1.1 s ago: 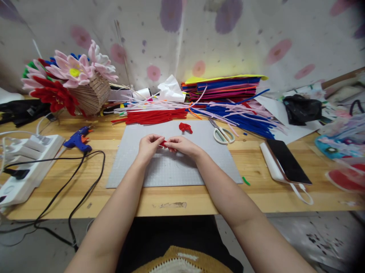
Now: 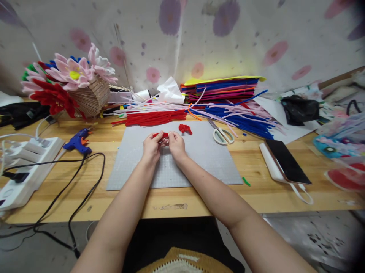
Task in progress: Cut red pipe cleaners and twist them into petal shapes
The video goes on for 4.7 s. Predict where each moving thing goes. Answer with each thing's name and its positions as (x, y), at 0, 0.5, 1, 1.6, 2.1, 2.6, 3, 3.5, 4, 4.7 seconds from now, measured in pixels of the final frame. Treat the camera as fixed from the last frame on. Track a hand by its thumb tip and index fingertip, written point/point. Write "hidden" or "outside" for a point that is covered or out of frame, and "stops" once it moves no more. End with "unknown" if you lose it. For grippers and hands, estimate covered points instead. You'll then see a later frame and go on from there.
left hand: (165, 130)/(162, 134) (162, 133)/(161, 137) (163, 134)/(160, 135) (162, 134)/(162, 133) (157, 132)/(157, 134) (155, 131)/(155, 133) (162, 135)/(161, 136) stops
right hand: (168, 131)/(163, 136) (171, 132)/(171, 139) (167, 135)/(168, 144) (165, 139)/(165, 143) (163, 141)/(163, 146) (159, 143)/(159, 147) (161, 141)/(164, 143) (165, 139)/(167, 142) (161, 142)/(164, 144) (160, 143)/(159, 147)

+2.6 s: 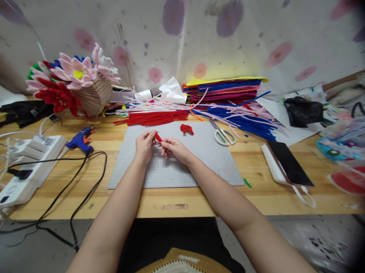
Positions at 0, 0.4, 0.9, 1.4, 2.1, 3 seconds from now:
left hand: (156, 131)/(157, 133) (164, 135)/(162, 136) (167, 137)/(165, 137) (164, 134)/(162, 139) (166, 134)/(164, 138) (158, 130)/(159, 134)
right hand: (161, 143)/(160, 146) (162, 141)/(165, 143) (167, 139)/(168, 142) (162, 141)/(165, 144) (162, 142)/(161, 147) (163, 138)/(160, 141)

